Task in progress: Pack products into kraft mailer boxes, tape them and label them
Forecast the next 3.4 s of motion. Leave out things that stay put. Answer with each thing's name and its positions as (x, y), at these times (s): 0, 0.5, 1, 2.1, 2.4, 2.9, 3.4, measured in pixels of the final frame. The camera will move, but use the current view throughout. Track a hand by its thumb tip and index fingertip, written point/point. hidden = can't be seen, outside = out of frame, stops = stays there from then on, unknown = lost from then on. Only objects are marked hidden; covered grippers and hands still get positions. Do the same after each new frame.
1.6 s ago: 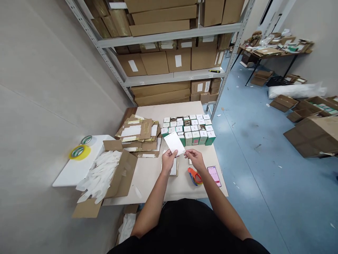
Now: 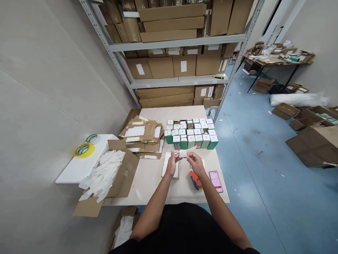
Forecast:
white label sheet: (182, 154) (175, 156) (107, 181) outside outside (48, 245) (148, 167)
thin white backing paper strip: hidden hidden (138, 170) outside hidden hidden hidden
left hand: (177, 152)/(184, 156) (172, 156)/(174, 160) (104, 183)/(111, 183) outside outside outside/(53, 251) (153, 182)/(143, 170)
right hand: (187, 156)/(187, 158) (180, 158)/(182, 160) (149, 168)/(154, 171) outside outside/(75, 252) (51, 247)/(62, 247) (149, 174)/(149, 175)

